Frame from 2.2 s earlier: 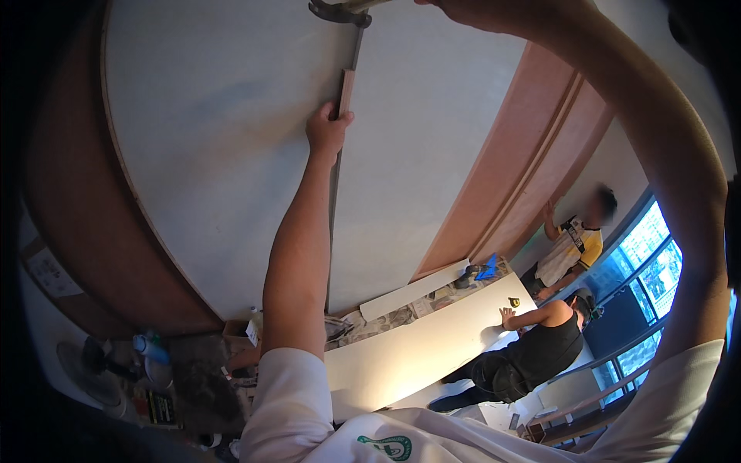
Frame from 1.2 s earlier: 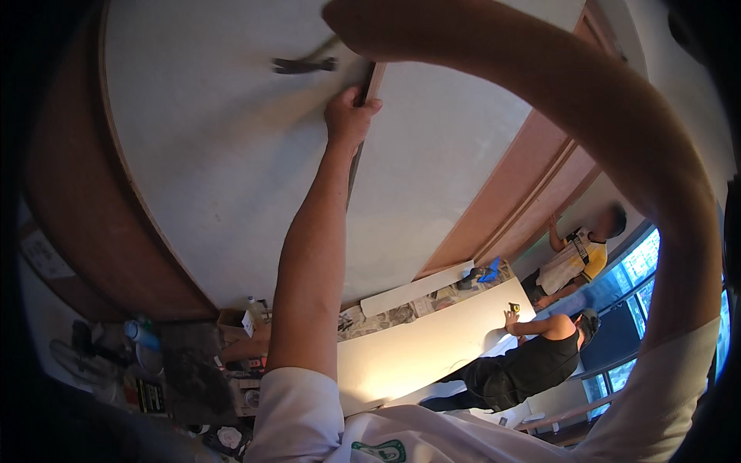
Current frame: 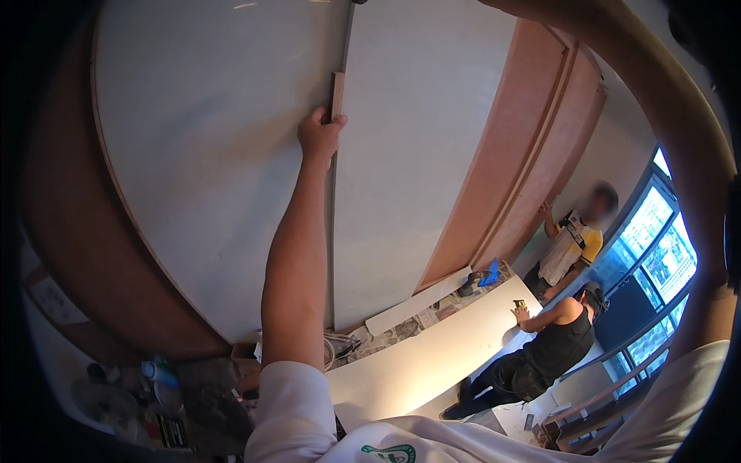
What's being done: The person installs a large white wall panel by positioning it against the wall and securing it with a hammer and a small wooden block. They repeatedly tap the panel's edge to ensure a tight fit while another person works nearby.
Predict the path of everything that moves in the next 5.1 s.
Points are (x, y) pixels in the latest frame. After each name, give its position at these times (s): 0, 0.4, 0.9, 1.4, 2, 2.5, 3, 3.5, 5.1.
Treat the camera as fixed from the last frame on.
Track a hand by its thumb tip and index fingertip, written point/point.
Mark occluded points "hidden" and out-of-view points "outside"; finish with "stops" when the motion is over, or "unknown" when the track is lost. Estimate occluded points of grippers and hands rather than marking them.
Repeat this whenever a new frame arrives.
claw hammer: (360, 1) (343, 17) (304, 62) (262, 51) (308, 18) outside (269, 27) (305, 32) outside
small wooden block: (337, 102) (343, 91) (338, 92) (346, 88) (342, 83) (344, 67) (349, 65) (344, 64) (354, 36)
left hand: (347, 117)/(335, 109) (349, 107)/(341, 100) (346, 105)/(339, 98) (352, 101)/(345, 96) (350, 97)/(337, 91) (352, 79)/(341, 73) (356, 78)/(345, 73) (355, 76)/(347, 72) (362, 46)/(350, 41)
right hand: outside (423, 0)/outside (336, 33)/(338, 29) (318, 34)/(323, 29) outside outside (344, 6)/(349, 6) (327, 9)/(329, 7) outside

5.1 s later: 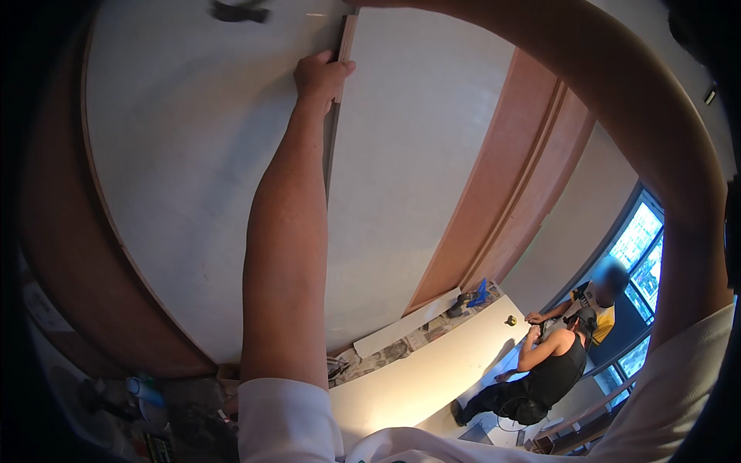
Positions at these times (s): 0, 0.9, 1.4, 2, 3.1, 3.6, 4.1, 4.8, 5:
claw hammer: (247, 7) outside hidden hidden outside hidden hidden hidden hidden
small wooden block: (344, 52) (342, 56) (349, 28) (354, 23) (349, 22) outside stops
left hand: (353, 66)/(339, 57) (349, 67)/(342, 64) (357, 40)/(347, 35) (361, 34)/(352, 32) (358, 36)/(344, 31) (358, 3)/outside outside (368, 3)/outside (364, 3)/outside

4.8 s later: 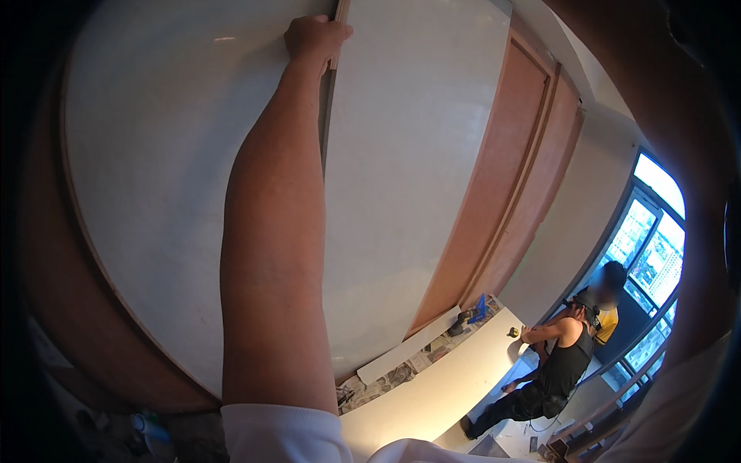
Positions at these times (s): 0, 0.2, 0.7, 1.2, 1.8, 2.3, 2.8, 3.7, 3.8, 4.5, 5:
small wooden block: (339, 21) (339, 23) (341, 22) outside outside outside outside outside outside outside outside
left hand: (353, 33)/(331, 25) (349, 33)/(332, 28) (349, 31)/(325, 24) (342, 4)/(333, 0) (351, 3)/outside (354, 5)/outside (350, 5)/outside outside outside outside outside

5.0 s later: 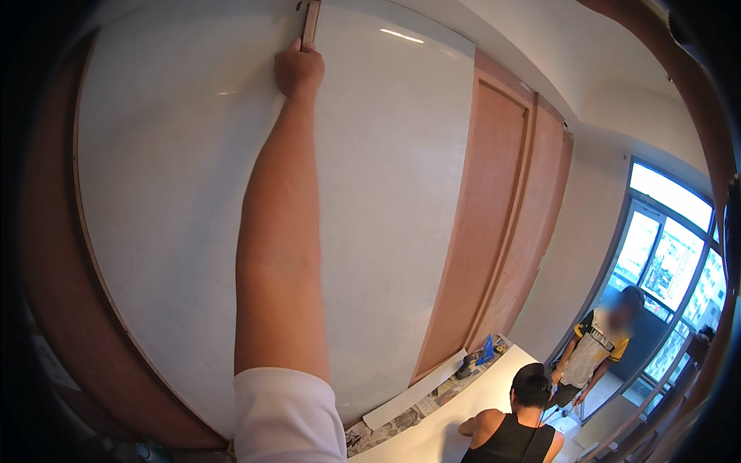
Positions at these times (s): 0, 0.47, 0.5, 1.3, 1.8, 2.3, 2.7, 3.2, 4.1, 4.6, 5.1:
small wooden block: (309, 29) (305, 16) (305, 15) (315, 25) (317, 24) (320, 21) (318, 22) (316, 24) (312, 34) (312, 37) (304, 53)
left hand: (308, 44)/(306, 44) (304, 29)/(297, 26) (304, 27)/(297, 24) (321, 36)/(307, 23) (319, 33)/(308, 20) (324, 34)/(310, 21) (324, 34)/(312, 21) (321, 34)/(307, 21) (319, 43)/(303, 34) (319, 44)/(307, 36) (310, 75)/(303, 70)
right hand: (546, 193)/(532, 182) (478, 415)/(468, 410) (481, 412)/(471, 408) outside outside outside outside outside outside outside (539, 67)/(545, 72)

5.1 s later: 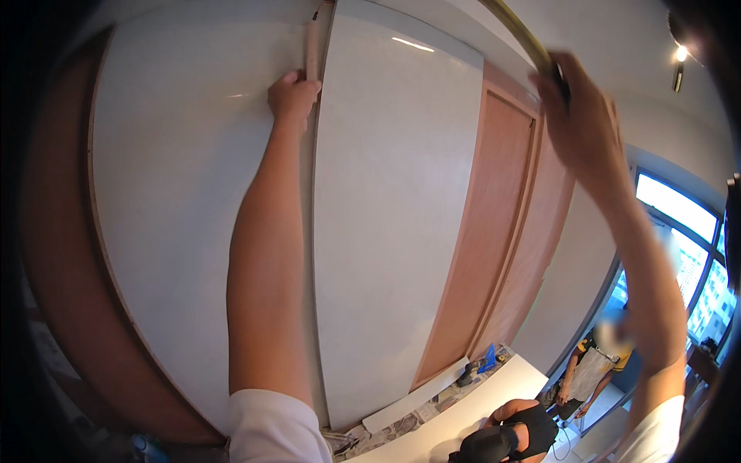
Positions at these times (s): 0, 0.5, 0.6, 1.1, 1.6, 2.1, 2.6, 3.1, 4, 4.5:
claw hammer: (518, 31) (499, 357) (492, 389) (502, 438) (588, 423) (569, 430) (547, 422) (534, 429) (505, 262) (403, 204)
small wooden block: (313, 58) (449, 387) (467, 422) outside (570, 462) (566, 457) (548, 452) (537, 459) (360, 268) (383, 239)
left hand: (319, 80)/(312, 74) (444, 417)/(441, 397) (457, 449)/(453, 430) (345, 315)/(339, 308) (371, 147)/(361, 157) (373, 248)/(357, 247) (354, 252)/(343, 253) (364, 265)/(353, 263) (366, 272)/(351, 264) (389, 250)/(376, 240)
right hand: (539, 73)/(546, 79) (469, 385)/(474, 373) (471, 416)/(473, 411) (506, 462)/(507, 451) (573, 450)/(573, 449) (564, 456)/(563, 448) (545, 452)/(543, 447) (534, 458)/(534, 453) (525, 294)/(516, 293) (463, 181)/(460, 182)

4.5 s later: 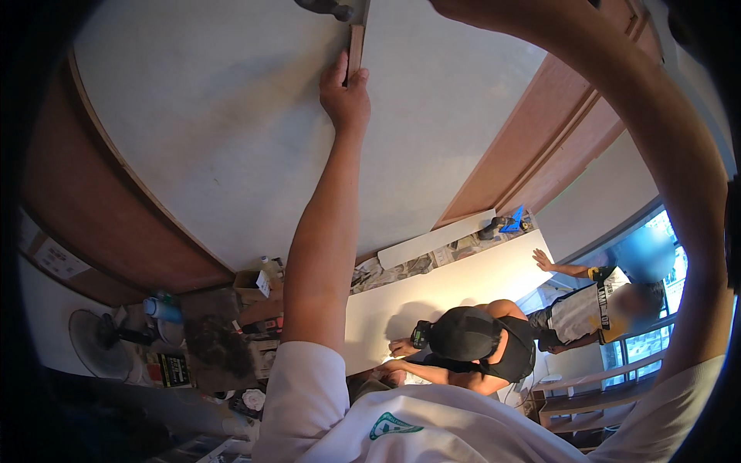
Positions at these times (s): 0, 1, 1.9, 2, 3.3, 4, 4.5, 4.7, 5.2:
claw hammer: (326, 6) (246, 52) (470, 226) (468, 271) (488, 329) (468, 345) (429, 370) (423, 361) (436, 357)
small wooden block: (354, 56) (340, 57) (394, 269) (423, 313) (466, 376) (460, 394) (442, 399) (435, 401) (422, 404)
left hand: (361, 68)/(346, 57) (347, 77)/(331, 69) (400, 281)/(395, 264) (417, 309)/(412, 289) (324, 106)/(322, 123) (340, 249)/(334, 261) (347, 408)/(337, 411) (380, 398)/(368, 379) (425, 397)/(425, 388)
right hand: outside (360, 13)/(364, 1) (451, 283)/(463, 265) (450, 306)/(461, 283) (474, 362)/(477, 360) (461, 373)/(467, 364) (436, 390)/(442, 377) (431, 386)/(435, 379) (431, 382)/(433, 384)

